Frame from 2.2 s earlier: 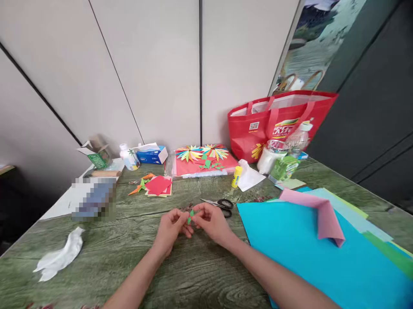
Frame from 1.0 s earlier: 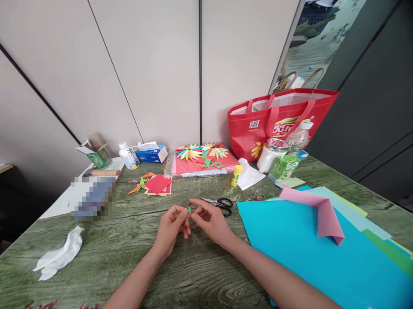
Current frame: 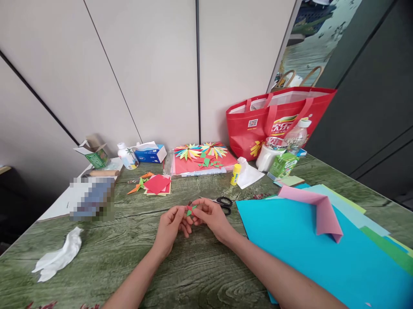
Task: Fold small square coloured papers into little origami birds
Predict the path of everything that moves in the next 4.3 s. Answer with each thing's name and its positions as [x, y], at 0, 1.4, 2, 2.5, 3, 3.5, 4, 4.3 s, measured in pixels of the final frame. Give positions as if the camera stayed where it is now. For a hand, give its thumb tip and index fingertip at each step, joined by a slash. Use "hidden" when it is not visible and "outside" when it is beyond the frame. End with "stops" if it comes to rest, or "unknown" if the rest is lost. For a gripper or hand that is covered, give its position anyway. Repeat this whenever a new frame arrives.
left hand: [187, 209]/[190, 212] [193, 214]/[190, 219] [193, 213]/[191, 218] [196, 220]/[190, 222] [188, 209]/[189, 215] [193, 216]/[190, 204] stops
right hand: [193, 211]/[193, 206] [190, 217]/[192, 214] [193, 211]/[191, 210] [190, 215]/[192, 218] [192, 213]/[191, 206] [193, 211]/[192, 205] [192, 215]/[191, 203] [192, 213]/[189, 203]

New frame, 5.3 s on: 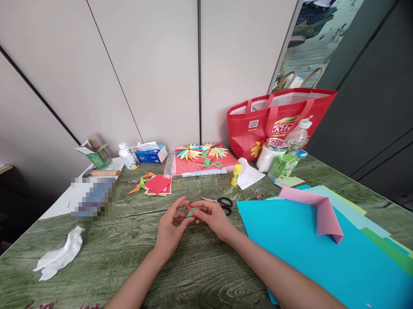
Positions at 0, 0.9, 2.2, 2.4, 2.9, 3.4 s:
left hand: [192, 218]/[186, 198] [187, 213]/[181, 197] [194, 217]/[193, 219] [195, 217]/[191, 219] [195, 217]/[191, 216] [190, 211]/[189, 214]
right hand: [193, 213]/[190, 207] [191, 218]/[190, 207] [193, 213]/[192, 219] [192, 214]/[190, 215] [192, 214]/[190, 215] [193, 214]/[191, 218]

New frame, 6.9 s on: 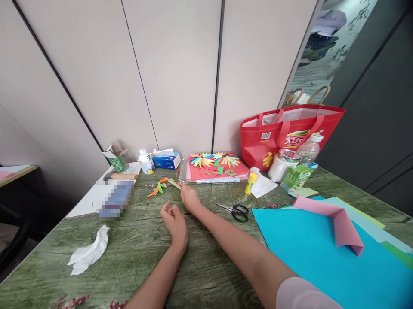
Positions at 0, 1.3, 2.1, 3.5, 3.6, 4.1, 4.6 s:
stack of small square coloured papers: [176, 184] [214, 220] [196, 220] [178, 210] [178, 209] [180, 210] [182, 211]
red square paper sheet: hidden [214, 219] [192, 216] [174, 208] [174, 207] [177, 207] [178, 208]
black-handled scissors: [235, 210] [235, 210] [233, 205] [226, 191] stops
right hand: [183, 190]/[180, 187] [212, 217]/[207, 205] [224, 212]/[226, 209] [207, 199]/[198, 193] [203, 200]/[194, 193] [193, 241]/[189, 221] outside

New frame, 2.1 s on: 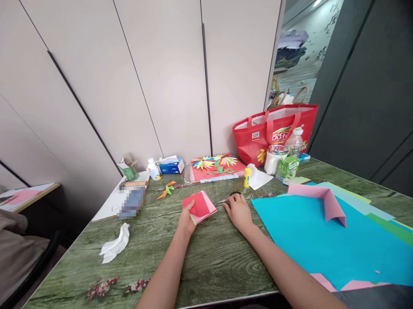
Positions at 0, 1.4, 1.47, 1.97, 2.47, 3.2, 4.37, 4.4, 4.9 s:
stack of small square coloured papers: [201, 208] [185, 202] [184, 202] [187, 203] [190, 204] [189, 203] [191, 204] [192, 204] [200, 203]
red square paper sheet: [197, 205] [183, 202] [183, 202] [185, 201] [185, 201] [185, 201] [186, 200] [187, 200] [196, 201]
black-handled scissors: [234, 197] [224, 184] stops
left hand: [195, 201]/[196, 195] [176, 201]/[178, 196] [176, 202]/[178, 196] [177, 201]/[180, 195] [178, 202]/[180, 196] [177, 201]/[178, 196] [178, 201]/[181, 195] [179, 201]/[181, 195] [195, 199]/[194, 196]
right hand: [226, 203]/[228, 201] [210, 194]/[202, 191] [207, 196]/[198, 191] [201, 228]/[196, 213] outside [207, 248]/[205, 249] outside outside [224, 202]/[222, 192]

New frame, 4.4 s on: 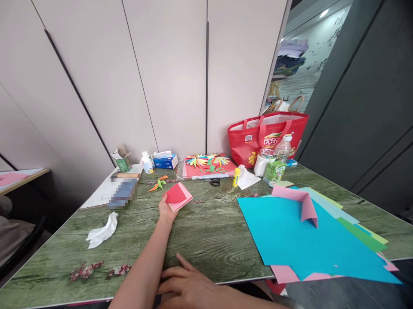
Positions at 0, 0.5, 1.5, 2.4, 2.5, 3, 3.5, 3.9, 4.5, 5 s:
stack of small square coloured papers: [179, 197] [186, 195] [207, 189] [204, 190] [204, 190] [207, 191] stops
red square paper sheet: [176, 195] [184, 195] [207, 203] [206, 204] [205, 203] [205, 204] [205, 207] [200, 203] [205, 196] [206, 200]
left hand: [168, 195]/[171, 190] [184, 194]/[183, 191] [203, 204]/[202, 192] [201, 205]/[201, 193] [202, 204]/[199, 191] [201, 204]/[199, 195] [196, 200]/[198, 200] [192, 195]/[192, 195] [195, 191]/[198, 187] [203, 200]/[202, 196]
right hand: outside [210, 198]/[210, 189] [213, 205]/[210, 201] [213, 206]/[209, 201] [212, 205]/[210, 200] [213, 203]/[211, 203] [213, 206]/[211, 202] [217, 203]/[212, 198] [211, 202]/[210, 204] [211, 201]/[210, 193]

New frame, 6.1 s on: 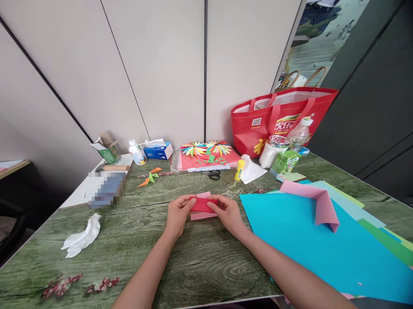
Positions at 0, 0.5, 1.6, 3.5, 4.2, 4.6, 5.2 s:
right hand: [209, 203]/[206, 200] [209, 203]/[207, 200] [207, 206]/[207, 199] [212, 201]/[212, 194] [209, 205]/[210, 198] stops

